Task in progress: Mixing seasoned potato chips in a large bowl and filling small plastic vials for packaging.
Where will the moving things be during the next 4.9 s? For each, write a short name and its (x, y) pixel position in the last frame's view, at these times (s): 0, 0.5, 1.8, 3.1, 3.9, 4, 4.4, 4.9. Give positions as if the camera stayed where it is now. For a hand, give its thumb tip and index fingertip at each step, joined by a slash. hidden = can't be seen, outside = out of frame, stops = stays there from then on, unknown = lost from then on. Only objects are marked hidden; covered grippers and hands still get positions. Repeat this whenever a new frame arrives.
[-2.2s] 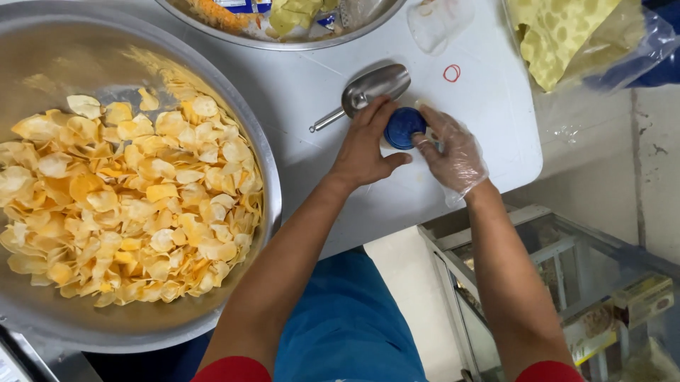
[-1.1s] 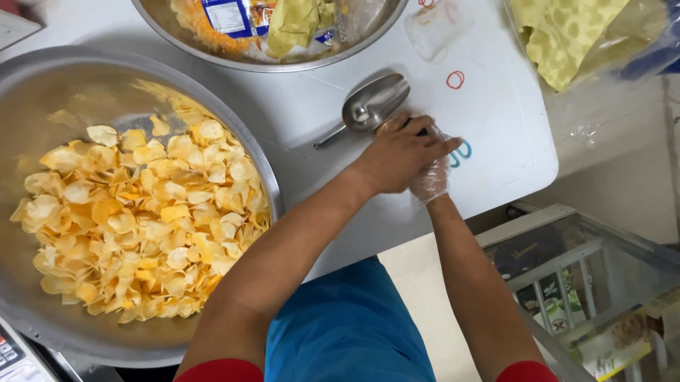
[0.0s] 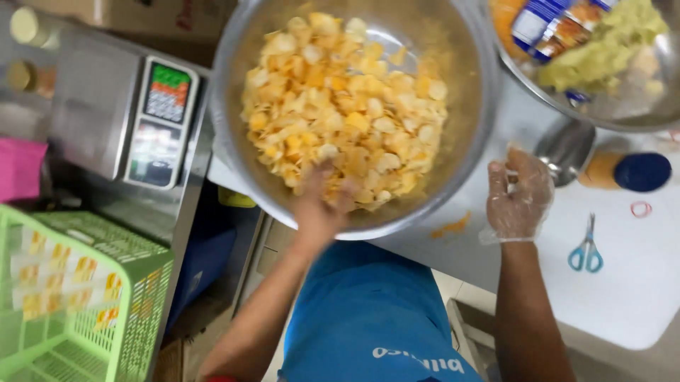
large steel bowl of chips: (354, 101) (336, 151) (371, 151) (375, 158) (364, 49) (375, 95) (341, 115) (340, 107)
left hand: (344, 188)/(330, 160) (217, 190)/(214, 176) (182, 120)/(198, 143) (191, 136)/(214, 150) (152, 141)/(172, 149) (161, 87)/(183, 105) (219, 136)/(221, 145) (262, 248)/(260, 246)
right hand: (502, 159)/(520, 150) (512, 153)/(506, 155) (565, 165)/(561, 176) (551, 177)/(545, 170) (600, 150)/(578, 172) (596, 133)/(578, 160) (490, 142)/(489, 161) (309, 136)/(335, 97)

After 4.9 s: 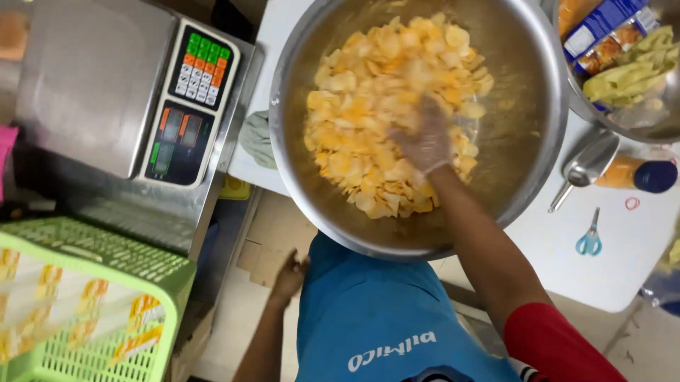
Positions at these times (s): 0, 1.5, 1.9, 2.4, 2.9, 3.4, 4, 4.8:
left hand: (309, 255)/(296, 251) (289, 252)/(290, 248) (279, 277)/(276, 270) (280, 302)/(274, 292) (302, 238)/(295, 226) (325, 189)/(327, 195) (293, 154)/(278, 122) (274, 153)/(269, 119)
right hand: (385, 140)/(420, 102) (398, 117)/(406, 91) (299, 110)/(321, 102) (441, 110)/(451, 82) (372, 209)/(351, 176) (434, 154)/(461, 108) (418, 80)/(432, 42) (438, 58)/(468, 27)

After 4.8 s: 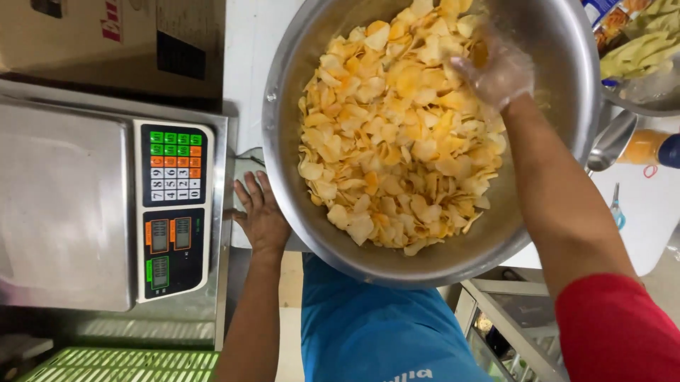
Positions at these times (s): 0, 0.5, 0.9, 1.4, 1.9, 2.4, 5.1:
left hand: (276, 208)/(261, 173) (287, 185)/(274, 174) (304, 194)/(276, 162) (292, 193)/(258, 163) (296, 244)/(268, 228) (341, 339)/(330, 321) (190, 373)/(167, 348)
right hand: (442, 76)/(469, 32) (395, 235)/(383, 199) (495, 94)/(485, 72) (445, 194)/(453, 142) (392, 214)/(401, 160) (453, 148)/(467, 105) (606, 190)/(612, 183)

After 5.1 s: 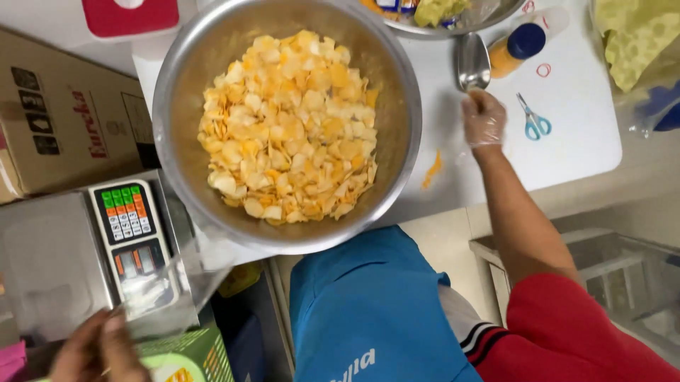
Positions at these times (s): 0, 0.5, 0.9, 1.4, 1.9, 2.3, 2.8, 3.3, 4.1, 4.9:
metal scoop: (473, 66) (473, 66) (473, 66) (473, 66) (473, 66) (473, 66) (471, 71) (419, 90) (302, 133) (337, 72)
clear plastic funnel cup: (546, 23) (546, 23) (542, 32) (365, 126) (300, 164) (234, 199) (194, 219) (196, 217) (202, 203) (250, 150)
clear bag with yellow label: (175, 286) (208, 249) (238, 215) (280, 168) (254, 199) (241, 214) (227, 208) (199, 232) (183, 236) (230, 182)
right hand: (466, 98)/(468, 91) (577, 39)/(577, 36) (558, 48)/(553, 48) (391, 90)/(385, 76) (306, 144)/(305, 142) (445, 53)/(442, 56) (465, 97)/(466, 91) (403, 106)/(362, 71) (322, 138)/(303, 112) (357, 64)/(350, 47)

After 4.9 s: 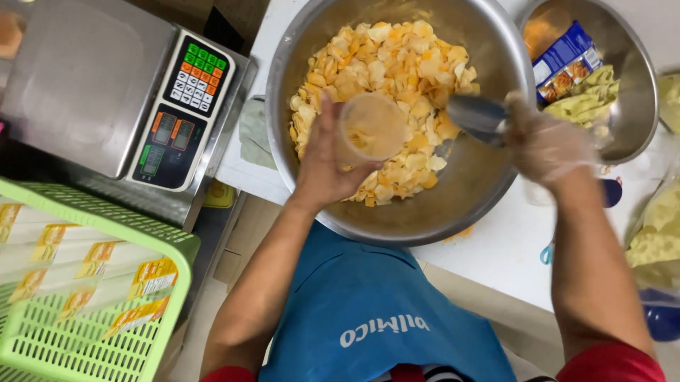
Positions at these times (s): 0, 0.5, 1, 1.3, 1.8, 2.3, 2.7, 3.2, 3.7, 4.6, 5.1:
metal scoop: (480, 119) (407, 129) (432, 141) (441, 125) (474, 110) (445, 110) (284, 123) (267, 126) (430, 158) (418, 167) (450, 128)
clear plastic funnel cup: (371, 128) (308, 135) (320, 136) (396, 131) (393, 122) (374, 158) (286, 189) (284, 190) (283, 173) (304, 152) (369, 135)
clear bag with yellow label: (354, 151) (297, 161) (302, 161) (329, 157) (372, 149) (354, 179) (281, 211) (279, 210) (270, 194) (280, 174) (336, 149)
left hand: (384, 166)/(324, 92) (334, 168)/(236, 111) (340, 170)/(253, 109) (401, 165)/(363, 96) (403, 156)/(349, 80) (385, 188)/(329, 119) (315, 208)/(226, 165) (306, 214)/(240, 163) (294, 195)/(238, 144) (301, 180)/(257, 138) (350, 168)/(319, 112)
right hand: (511, 131)/(512, 111) (394, 147)/(391, 125) (455, 162)/(440, 143) (476, 131)/(461, 82) (540, 118)/(534, 80) (435, 156)/(446, 122) (291, 186)/(294, 131) (295, 173)/(286, 143) (445, 170)/(461, 165) (439, 185)/(430, 157) (515, 122)/(498, 98)

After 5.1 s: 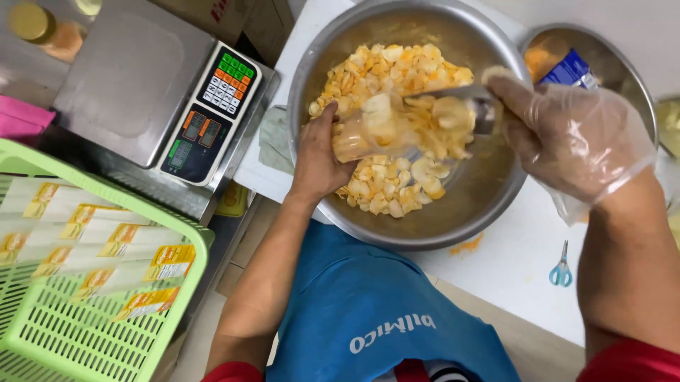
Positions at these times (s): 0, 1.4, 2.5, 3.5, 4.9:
metal scoop: (455, 111) (325, 64) (412, 32) (486, 125) (547, 221)
clear plastic funnel cup: (380, 127) (323, 127) (354, 99) (434, 150) (517, 214)
clear bag with yellow label: (348, 140) (296, 148) (281, 134) (102, 47) (197, 68)
left hand: (361, 159)/(336, 104) (316, 170)/(274, 115) (300, 163)/(248, 110) (151, 73)/(38, 39) (194, 61)/(186, 45)
right hand: (513, 103)/(498, 83) (348, 130)/(349, 101) (394, 99)/(402, 95) (454, 163)/(463, 156) (521, 241)/(524, 239)

